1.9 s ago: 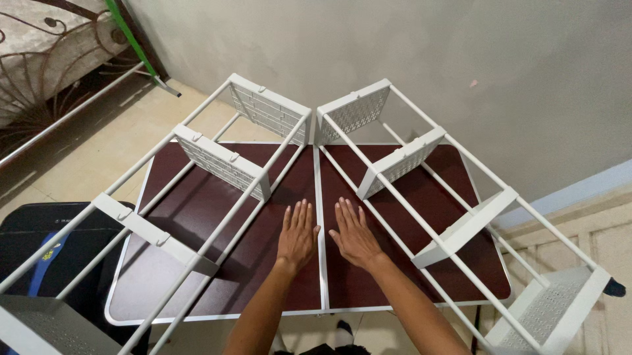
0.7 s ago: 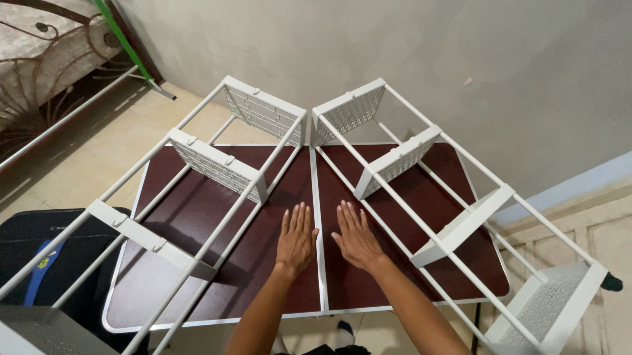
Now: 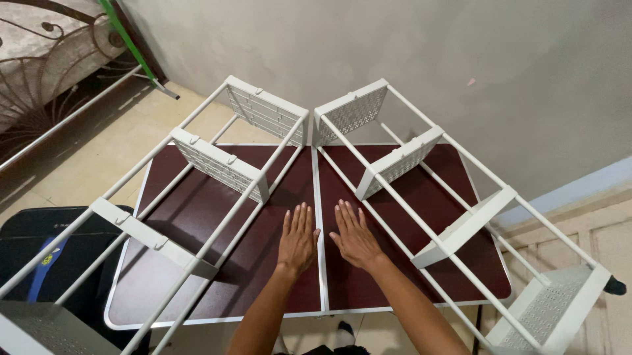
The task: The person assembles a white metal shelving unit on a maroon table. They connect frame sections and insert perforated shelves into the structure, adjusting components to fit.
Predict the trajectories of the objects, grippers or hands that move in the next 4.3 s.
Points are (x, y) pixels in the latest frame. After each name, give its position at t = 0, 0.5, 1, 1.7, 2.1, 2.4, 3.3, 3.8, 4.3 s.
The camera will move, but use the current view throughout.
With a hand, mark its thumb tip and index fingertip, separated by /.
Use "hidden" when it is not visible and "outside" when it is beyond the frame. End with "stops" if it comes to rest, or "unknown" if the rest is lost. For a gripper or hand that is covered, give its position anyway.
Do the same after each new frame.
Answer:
white tiered shelving unit: (182, 206) (182, 206) (182, 206) (182, 206) (149, 223) (138, 222) (158, 206) (142, 188) (147, 183)
white perforated shelf tray: (267, 112) (267, 112) (267, 112) (267, 112) (240, 126) (232, 130) (262, 123) (263, 136) (278, 151)
left hand: (318, 228)/(308, 207) (309, 231)/(294, 211) (285, 232)/(264, 217) (222, 278)/(188, 270) (217, 274)/(203, 283) (219, 270)/(205, 288) (192, 275)/(174, 290) (134, 260)/(111, 279) (118, 250)/(98, 260)
right hand: (330, 233)/(337, 206) (322, 233)/(326, 205) (287, 233)/(274, 209) (248, 241)/(236, 215) (237, 245)/(235, 234) (232, 248)/(231, 240) (277, 202)/(278, 179) (244, 221)/(257, 207) (232, 232)/(249, 222)

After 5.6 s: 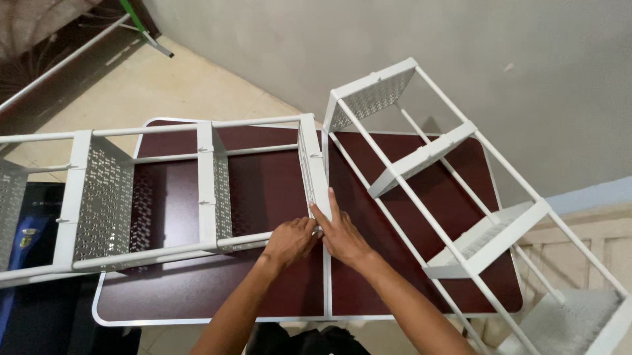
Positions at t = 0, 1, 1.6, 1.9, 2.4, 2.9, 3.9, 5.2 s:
white tiered shelving unit: (153, 197) (160, 203) (163, 199) (163, 199) (164, 197) (164, 197) (163, 194) (165, 191)
white perforated shelf tray: (313, 173) (319, 182) stops
left hand: (319, 235)/(310, 228) (319, 248)/(316, 238) (324, 247)/(317, 240) (324, 248)/(316, 239) (320, 237)/(309, 218) (231, 180)/(199, 162) (228, 173)/(216, 171) (324, 184)/(313, 161)
right hand: (326, 238)/(311, 205) (329, 246)/(318, 201) (330, 248)/(324, 203) (331, 247)/(324, 203) (318, 264)/(327, 202) (323, 179)/(345, 160) (316, 162)/(328, 151) (326, 167)/(326, 163)

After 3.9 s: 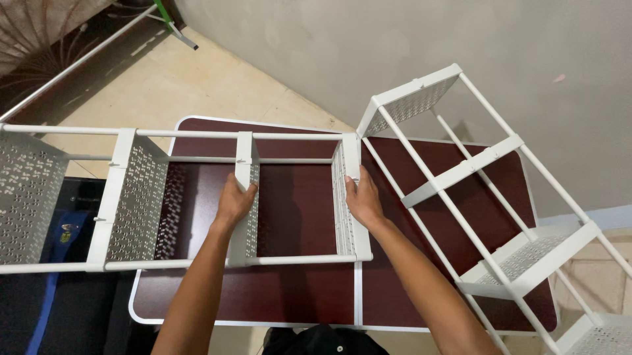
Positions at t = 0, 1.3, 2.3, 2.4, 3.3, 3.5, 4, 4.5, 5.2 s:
white tiered shelving unit: (190, 202) (192, 201) (191, 201) (192, 200) (188, 202) (188, 200) (180, 197) (170, 206) (170, 206)
white perforated shelf tray: (351, 197) (351, 197) (350, 196) (350, 195) (347, 196) (347, 195) (346, 191) (337, 194) (337, 194)
small white hook: hidden (359, 179) (357, 179) (357, 178) (368, 197) (366, 218) (382, 229) (385, 225) (377, 230)
left hand: (255, 183)/(242, 179) (356, 203)/(345, 177) (353, 201)/(344, 176) (352, 201)/(344, 176) (348, 211)/(348, 178) (350, 210)/(348, 178) (349, 207)/(348, 175) (350, 200)/(349, 170) (251, 168)/(237, 140)
right hand: (348, 177)/(360, 165) (357, 182)/(356, 176) (357, 179)/(356, 173) (359, 179)/(357, 174) (373, 193)/(369, 190) (372, 214)/(368, 212) (387, 224)/(384, 221) (391, 222)/(391, 210) (331, 172)/(349, 145)

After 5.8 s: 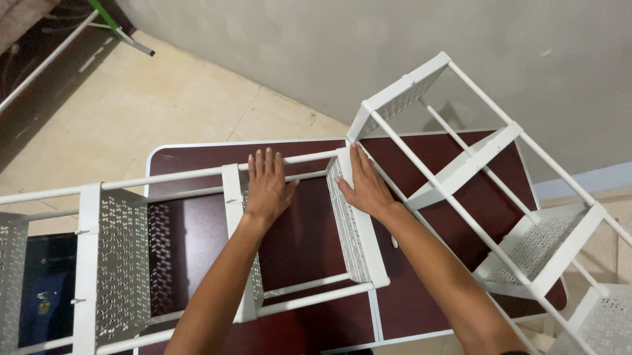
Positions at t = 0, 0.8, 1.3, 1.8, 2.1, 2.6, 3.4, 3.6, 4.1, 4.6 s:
white tiered shelving unit: (178, 256) (182, 246) (185, 247) (182, 245) (182, 246) (186, 247) (183, 243) (185, 240) (180, 238) (170, 251)
left hand: (296, 181)/(276, 153) (328, 154)/(320, 149) (330, 156)/(329, 142) (331, 155)/(324, 144) (331, 154)/(318, 149) (331, 161)/(324, 151) (340, 160)/(319, 156) (338, 158)/(322, 151) (205, 138)/(176, 153) (174, 162)/(190, 160)
right hand: (338, 179)/(356, 145) (334, 176)/(340, 136) (335, 176)/(339, 136) (336, 175)/(341, 137) (337, 174)/(342, 138) (336, 169)/(344, 135) (337, 170)/(342, 148) (336, 168)/(342, 144) (337, 164)/(344, 139) (336, 155)/(339, 148)

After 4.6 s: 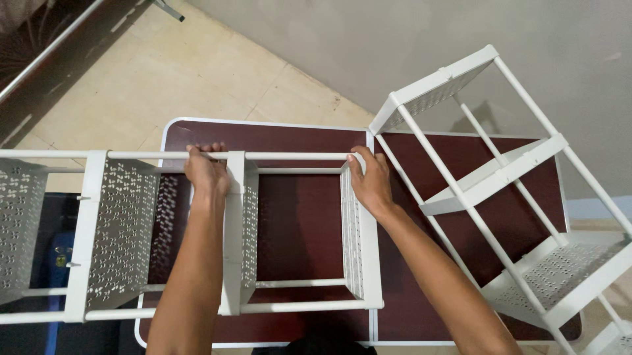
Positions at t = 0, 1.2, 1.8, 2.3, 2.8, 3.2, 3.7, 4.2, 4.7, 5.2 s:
white tiered shelving unit: (173, 235) (206, 306) (188, 323) (176, 354) (180, 341) (178, 332) (179, 331) (186, 334) (176, 297) (200, 262)
white perforated shelf tray: (361, 233) (423, 272) (399, 290) (399, 301) (402, 304) (398, 297) (399, 296) (401, 300) (401, 293) (409, 259)
left hand: (186, 146)/(201, 146) (395, 301)/(413, 274) (370, 340)/(395, 320) (379, 296)/(375, 268) (385, 250)/(392, 232) (386, 249)/(399, 224) (392, 254)/(388, 215) (288, 182)/(255, 172) (239, 214)/(186, 247) (250, 261)/(203, 281)
right hand: (349, 159)/(353, 152) (406, 288)/(426, 279) (422, 316)/(450, 280) (389, 273)/(417, 226) (386, 275)/(410, 221) (389, 264)/(402, 225) (394, 261)/(407, 221) (391, 268)/(394, 226) (387, 245)/(394, 232) (396, 282)/(407, 271)

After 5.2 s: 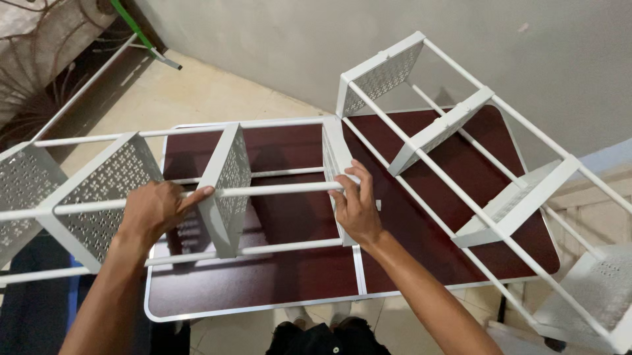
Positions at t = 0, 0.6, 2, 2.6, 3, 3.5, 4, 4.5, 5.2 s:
white tiered shelving unit: (168, 197) (172, 212) (165, 226) (172, 212) (162, 207) (160, 209) (155, 218) (153, 232) (158, 229)
white perforated shelf tray: (339, 173) (335, 181) (327, 206) (330, 200) (325, 203) (335, 202) (338, 210) (333, 213) (351, 214)
left hand: (209, 193)/(174, 218) (227, 253)/(193, 272) (292, 152)/(285, 132) (305, 148)/(309, 134) (305, 147)/(297, 136) (302, 148)/(298, 130) (217, 172)/(156, 174) (216, 207)/(198, 189) (234, 207)/(217, 187)
right hand: (328, 189)/(335, 178) (340, 236)/(339, 222) (308, 164)/(323, 130) (308, 152)/(314, 129) (310, 147)/(316, 130) (309, 151)/(313, 132) (318, 193)/(345, 162) (319, 223)/(330, 214) (324, 228)/(330, 210)

